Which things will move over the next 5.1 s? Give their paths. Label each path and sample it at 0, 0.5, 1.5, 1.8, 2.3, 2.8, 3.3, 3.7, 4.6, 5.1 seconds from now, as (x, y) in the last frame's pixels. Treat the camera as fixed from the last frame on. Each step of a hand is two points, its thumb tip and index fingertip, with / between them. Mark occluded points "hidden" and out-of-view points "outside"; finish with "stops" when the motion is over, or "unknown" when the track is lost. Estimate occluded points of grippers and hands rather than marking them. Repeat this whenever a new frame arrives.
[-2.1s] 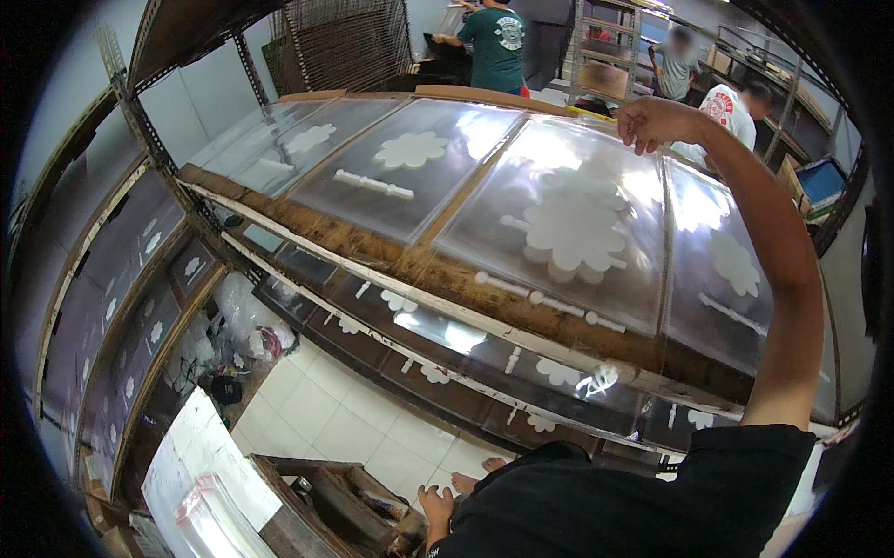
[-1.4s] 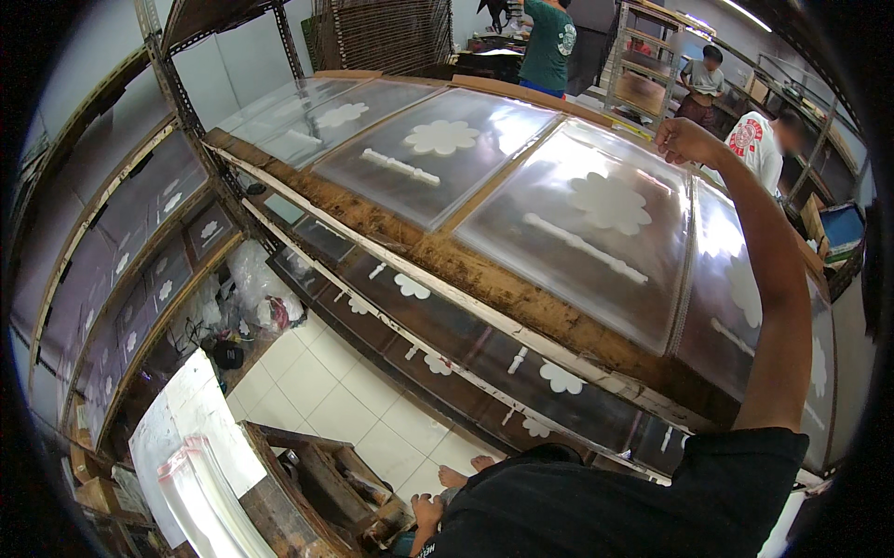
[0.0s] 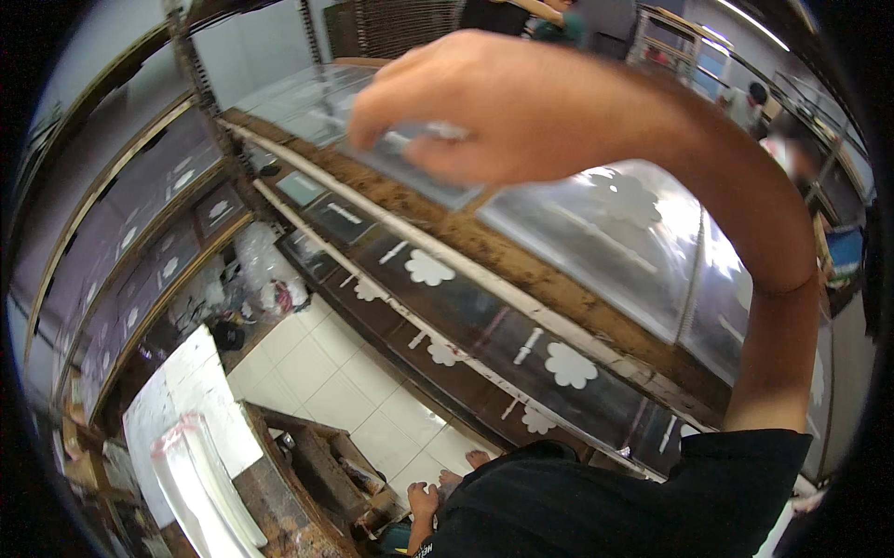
left hand: (432, 486)/(425, 485) (382, 479)/(373, 474) (344, 499)/(307, 499) (340, 498)/(306, 496) (336, 498)/(307, 497) (305, 496)/(276, 496) (295, 485)/(267, 482) (296, 485)/(268, 481) (305, 479)/(277, 477) (304, 480)/(275, 475)
right hand: (425, 145)/(379, 136) (244, 494)/(235, 488) (479, 424)/(484, 421) (423, 412)/(425, 409) (421, 411)/(422, 409) (422, 402)/(424, 402) (444, 415)/(446, 416) (441, 417)/(443, 417) (433, 403)/(434, 402) (430, 402)/(433, 401)

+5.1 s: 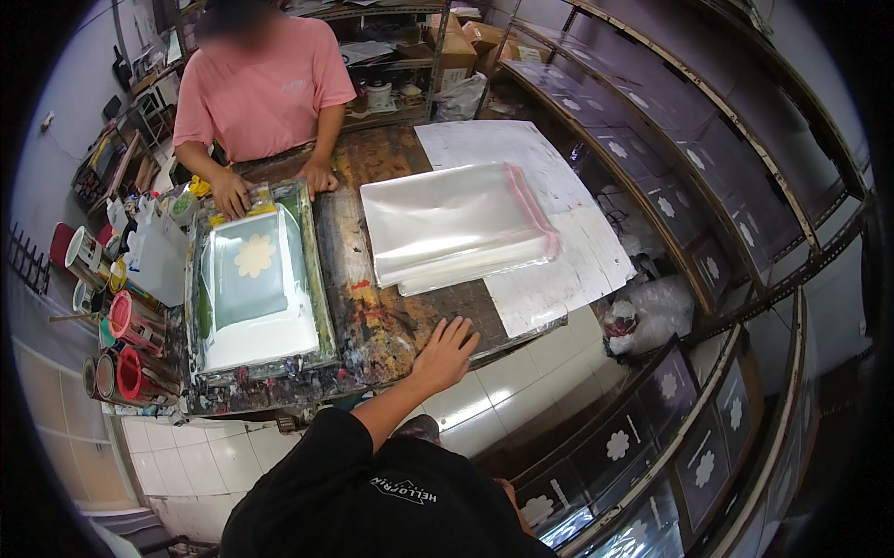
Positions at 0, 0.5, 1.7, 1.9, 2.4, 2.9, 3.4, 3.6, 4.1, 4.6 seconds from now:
clear plastic bag with white flower print: hidden hidden (378, 229) (380, 235) (472, 322) (477, 476) outside hidden hidden hidden
left hand: (465, 363)/(477, 334) (467, 361)/(476, 334) (444, 301)/(450, 253) (430, 282)/(442, 246) (505, 396)/(527, 366) (449, 526)/(486, 524) outside outside (394, 527)/(408, 523) (355, 479)/(360, 469)
right hand: (491, 480)/(490, 480) (496, 476)/(494, 477) (490, 469)/(489, 469) (490, 472)/(490, 470) (547, 443)/(543, 418) (505, 519)/(520, 503) unknown

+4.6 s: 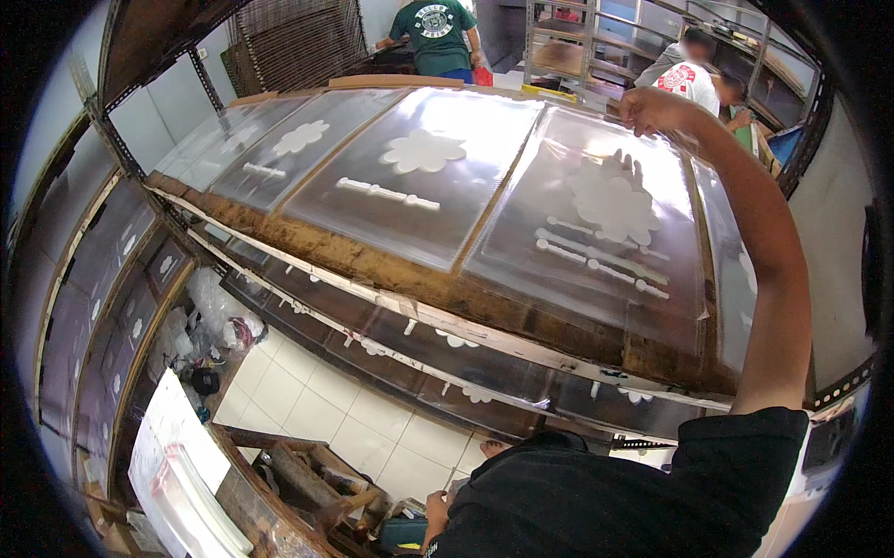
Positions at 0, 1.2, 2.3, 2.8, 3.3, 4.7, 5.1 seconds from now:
clear plastic bag with white flower print: hidden hidden hidden hidden (208, 553) (251, 405) (611, 354)
left hand: (453, 493)/(445, 493) (443, 487)/(437, 488) (446, 488)/(441, 487) (426, 480)/(419, 479) (248, 507)/(224, 511) (321, 453)/(298, 423) (318, 453)/(304, 417)
right hand: (638, 130)/(630, 125) (663, 85)/(659, 84) (634, 132)/(627, 134) (616, 105)/(604, 103) unknown

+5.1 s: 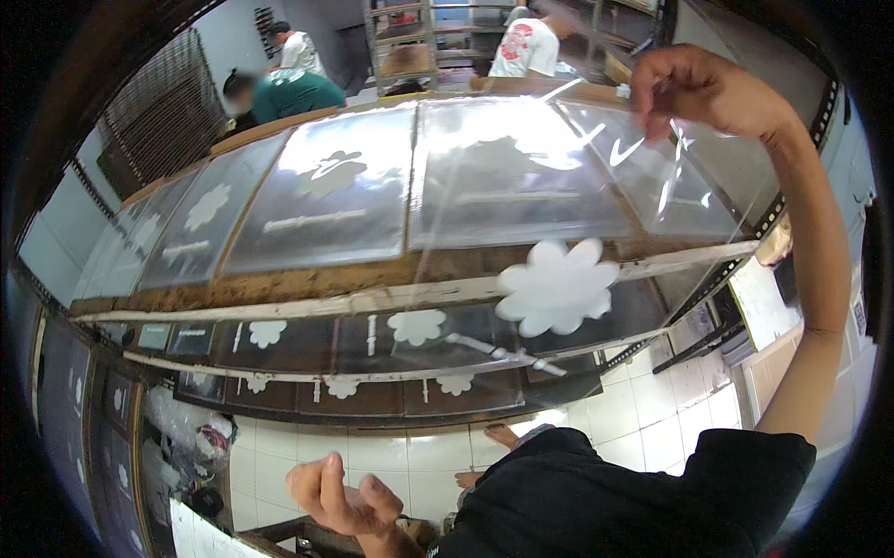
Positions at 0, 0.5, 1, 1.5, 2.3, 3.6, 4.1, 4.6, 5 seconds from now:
clear plastic bag with white flower print: (562, 244) (686, 198) (641, 170) (638, 173) (645, 178) hidden hidden hidden hidden
left hand: (362, 480)/(330, 452) (444, 428)/(439, 424) (473, 483)/(472, 488) (468, 465)/(469, 469) (468, 472)/(469, 476) (372, 553)/(365, 556) outside outside (319, 530)/(295, 524)
right hand: (663, 123)/(647, 119) (671, 112)/(668, 113) (610, 106)/(608, 105) (602, 105)/(603, 106) (605, 107)/(605, 107) (252, 523)/(252, 524) (355, 443)/(357, 442) (321, 461)/(322, 462) (259, 508)/(257, 509)

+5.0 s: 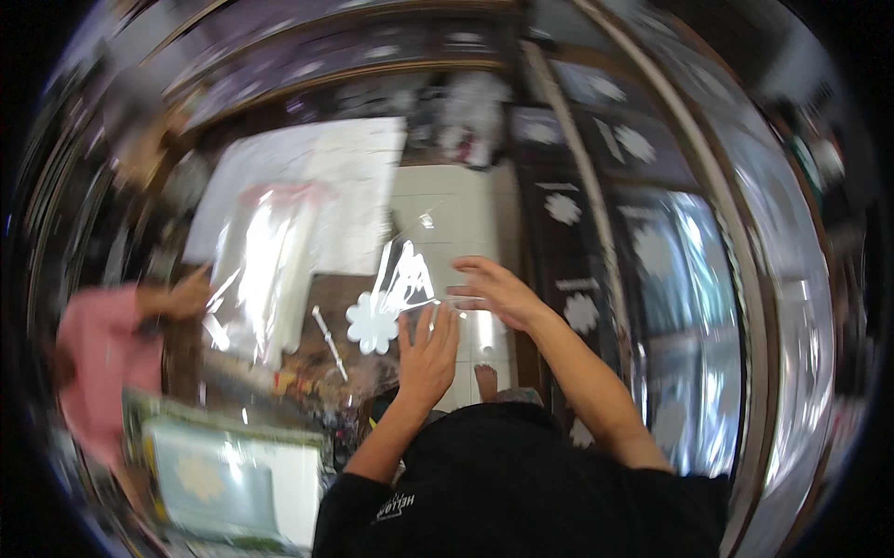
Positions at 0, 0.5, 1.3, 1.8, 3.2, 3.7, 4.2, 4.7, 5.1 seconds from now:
clear plastic bag with white flower print: (384, 315) (528, 401) (630, 520) (656, 548) (654, 547) (652, 555) stops
clear plastic bag with white flower print: hidden hidden hidden hidden hidden hidden hidden (219, 381) (248, 322)
left hand: (449, 343)/(451, 315) (521, 462)/(542, 430) (498, 483)/(505, 467) (483, 507)/(489, 493) (468, 511)/(470, 497) (476, 504)/(476, 493) (462, 449)/(456, 432) (410, 410)/(398, 390) (316, 310)/(287, 282)
right hand: (469, 278)/(457, 264) (583, 410)/(577, 400) (700, 554)/(708, 548) outside/(705, 557) (697, 556)/(702, 552) (712, 542)/(721, 536) (655, 434)/(655, 419) (503, 415)/(498, 405) (508, 401)/(503, 393)

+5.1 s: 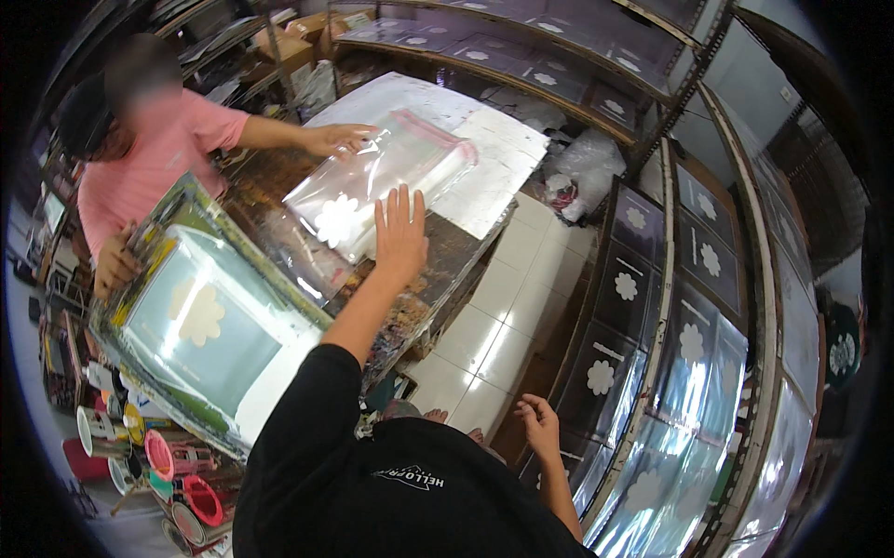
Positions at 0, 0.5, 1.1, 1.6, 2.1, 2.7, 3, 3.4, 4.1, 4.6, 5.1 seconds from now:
clear plastic bag with white flower print: (349, 209) (391, 216) (569, 398) outside outside outside outside outside outside hidden hidden
left hand: (420, 236)/(416, 197) (443, 251)/(462, 230) (549, 459)/(578, 447) (527, 498)/(553, 491) (463, 484)/(474, 480) (424, 462)/(429, 457) (428, 463)/(433, 458) (429, 462)/(437, 457) (456, 447)/(461, 438) (489, 362)/(490, 347) (451, 325)/(441, 295)
right hand: (525, 407)/(523, 399) (529, 397)/(528, 383) (606, 422)/(609, 404) outside outside outside outside outside (623, 482)/(623, 474) (569, 372)/(565, 364) (525, 355)/(520, 350)

